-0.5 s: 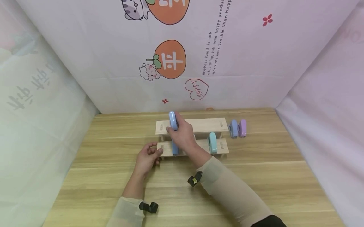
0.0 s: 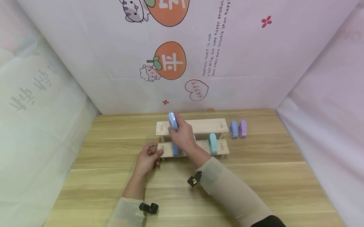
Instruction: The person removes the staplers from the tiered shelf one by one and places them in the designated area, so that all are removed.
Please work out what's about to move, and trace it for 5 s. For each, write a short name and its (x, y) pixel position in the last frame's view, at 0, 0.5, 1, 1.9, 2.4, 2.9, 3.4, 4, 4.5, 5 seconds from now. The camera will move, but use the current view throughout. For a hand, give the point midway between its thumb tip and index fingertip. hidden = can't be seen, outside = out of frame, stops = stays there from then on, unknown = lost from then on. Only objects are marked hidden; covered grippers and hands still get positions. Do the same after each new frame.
light blue stapler: (173, 121) (173, 121) (178, 120) (185, 117) (192, 115) (199, 114) (204, 114) (211, 113) (215, 113) (220, 113)
right hand: (176, 119) (176, 119) (180, 117) (188, 115) (195, 113) (203, 113) (208, 112) (215, 111) (219, 110) (224, 111)

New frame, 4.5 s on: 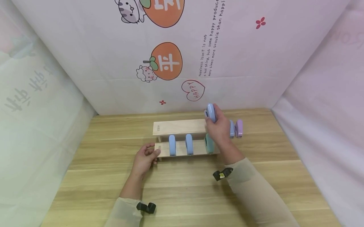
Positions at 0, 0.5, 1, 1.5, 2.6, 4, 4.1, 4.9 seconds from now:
light blue stapler: (211, 113) (216, 113) (219, 114) (223, 115) (232, 116) (243, 117) (244, 117) (249, 119)
right hand: (215, 110) (220, 111) (224, 112) (228, 112) (236, 114) (247, 115) (248, 115) (253, 117)

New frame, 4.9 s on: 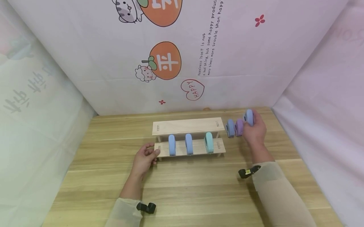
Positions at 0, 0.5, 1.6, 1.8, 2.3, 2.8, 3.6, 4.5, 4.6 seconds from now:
light blue stapler: (249, 118) (251, 119) (252, 123) (252, 124) stops
right hand: (254, 116) (256, 118) (257, 122) (256, 123) (256, 124) (255, 124) (257, 124) stops

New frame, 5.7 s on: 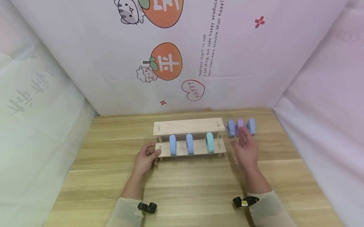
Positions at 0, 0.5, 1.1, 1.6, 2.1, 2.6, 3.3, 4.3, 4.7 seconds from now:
mint green stapler: (210, 143) (210, 143) (210, 143) (210, 143) (210, 143) (210, 142) (210, 142) (215, 143) (217, 143)
right hand: (240, 133) (231, 137) (221, 141) (216, 142) (213, 142) (212, 141) (213, 141) (218, 141) (220, 142)

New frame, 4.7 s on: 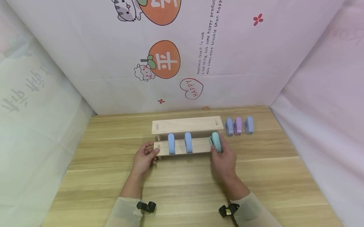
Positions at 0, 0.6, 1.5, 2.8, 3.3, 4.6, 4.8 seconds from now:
mint green stapler: (216, 142) (221, 141) (229, 140) (233, 140) stops
right hand: (219, 140) (224, 140) (232, 138) (236, 138) stops

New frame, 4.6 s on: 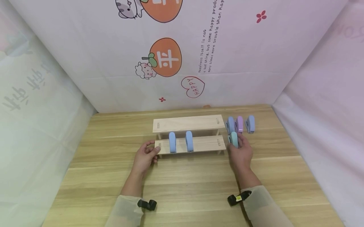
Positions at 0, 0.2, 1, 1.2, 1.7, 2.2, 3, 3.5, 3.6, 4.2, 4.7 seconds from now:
right hand: (238, 139) (238, 139) (239, 136) (239, 136) (235, 136) (230, 135) (221, 137) (216, 138) (215, 138) (205, 141) (198, 142)

